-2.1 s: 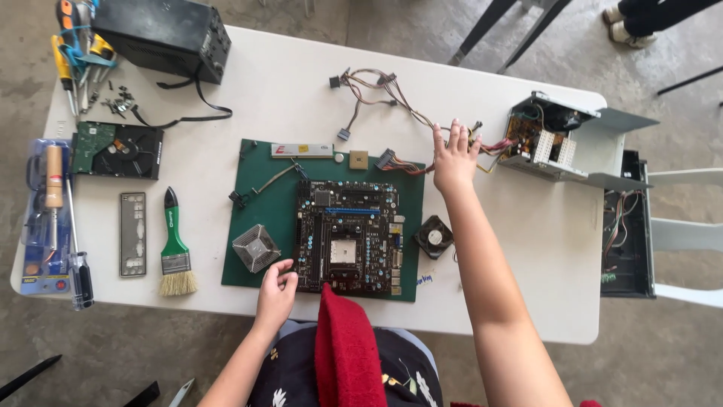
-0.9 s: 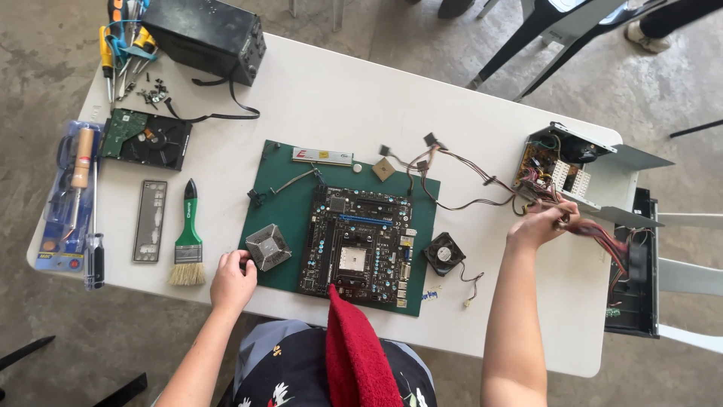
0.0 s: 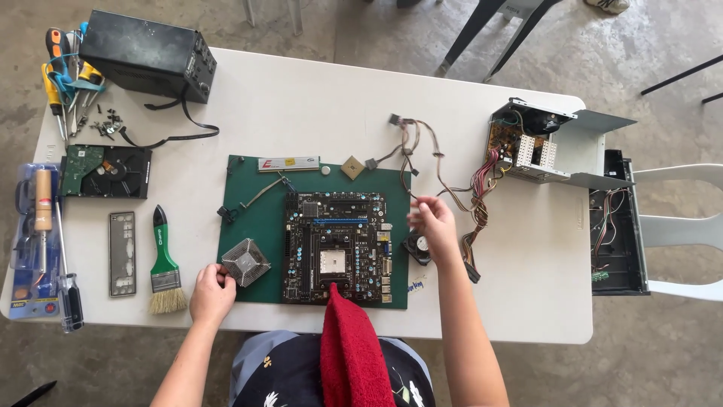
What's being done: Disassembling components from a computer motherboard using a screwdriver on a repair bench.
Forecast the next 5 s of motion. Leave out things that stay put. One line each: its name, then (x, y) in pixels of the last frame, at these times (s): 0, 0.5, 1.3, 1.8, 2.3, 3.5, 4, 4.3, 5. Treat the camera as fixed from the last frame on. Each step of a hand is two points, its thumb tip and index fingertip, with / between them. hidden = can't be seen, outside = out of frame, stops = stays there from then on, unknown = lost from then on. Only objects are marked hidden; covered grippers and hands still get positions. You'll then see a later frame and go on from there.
power supply cable bundle: (463, 198) (455, 185) (476, 164) (509, 231) (500, 233) stops
black cooling fan: (419, 245) (419, 245) (419, 245) (419, 245) (424, 243) (243, 260) stops
green-handled paintbrush: (164, 266) (164, 266) (164, 266) (164, 266) (164, 266) (159, 234) (158, 257) (119, 256) (95, 265)
metal I/O shield plate: (122, 253) (122, 253) (122, 253) (122, 253) (122, 253) (122, 253) (122, 253) (122, 253) (140, 238)
left hand: (230, 277)/(226, 273) (230, 277)/(227, 273) (228, 275)/(225, 270) (224, 279)/(221, 273) (230, 279)/(225, 271) (191, 278)/(178, 248) (167, 274)/(140, 242) (125, 273)/(100, 246) (152, 243)/(121, 238)
right hand: (424, 201)/(425, 194) (404, 177)/(423, 167) (499, 177)/(496, 171) (525, 243)/(519, 245) (408, 264)/(441, 232) (225, 282)/(256, 246) (324, 256)/(341, 243) (358, 294)/(373, 283) (359, 316)/(392, 319)

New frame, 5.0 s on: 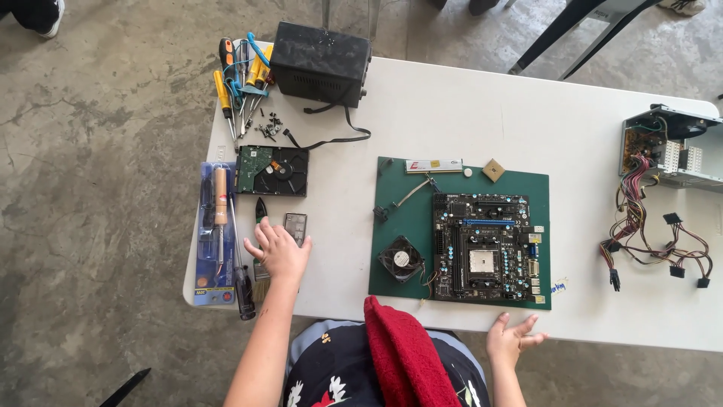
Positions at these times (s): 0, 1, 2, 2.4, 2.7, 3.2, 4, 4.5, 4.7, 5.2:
metal I/O shield plate: (295, 232) (215, 227) (218, 233) stops
hard disk drive: (272, 171) (272, 171) (272, 171) (272, 162) (304, 41) (325, 46) (305, 48) (304, 47) (301, 47) (314, 47)
left hand: (308, 237)/(279, 231) (221, 233)/(197, 223) (272, 204)/(287, 139) (264, 194)/(289, 134) (301, 84)/(314, 3) (314, 78)/(343, 13) (367, 43)/(348, 32) (364, 41)/(347, 44) (359, 39)/(346, 46) (372, 77)/(380, 54)

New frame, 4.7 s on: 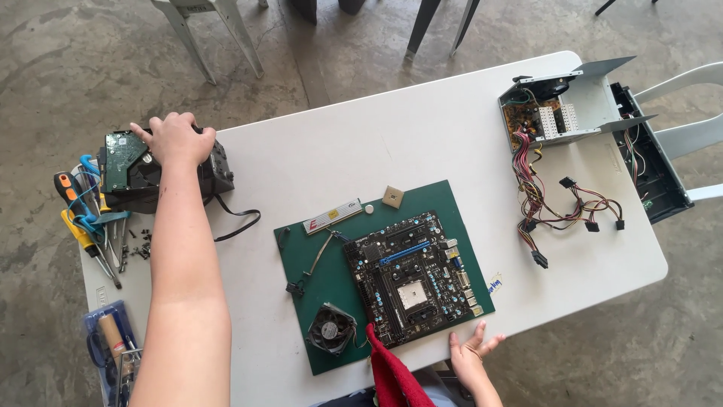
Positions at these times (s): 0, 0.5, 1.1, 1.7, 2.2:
green mat with motherboard: (383, 274) (383, 274) (384, 280) (301, 292) (288, 300)
left hand: (206, 128)/(197, 138) (222, 176)/(217, 154) (295, 293)/(296, 300) (221, 321)/(204, 322) (209, 328)/(188, 328)
right hand: (452, 333)/(485, 321) (471, 335)/(489, 324) (475, 278)/(482, 276) (394, 286)/(407, 280) (377, 304)/(393, 292)

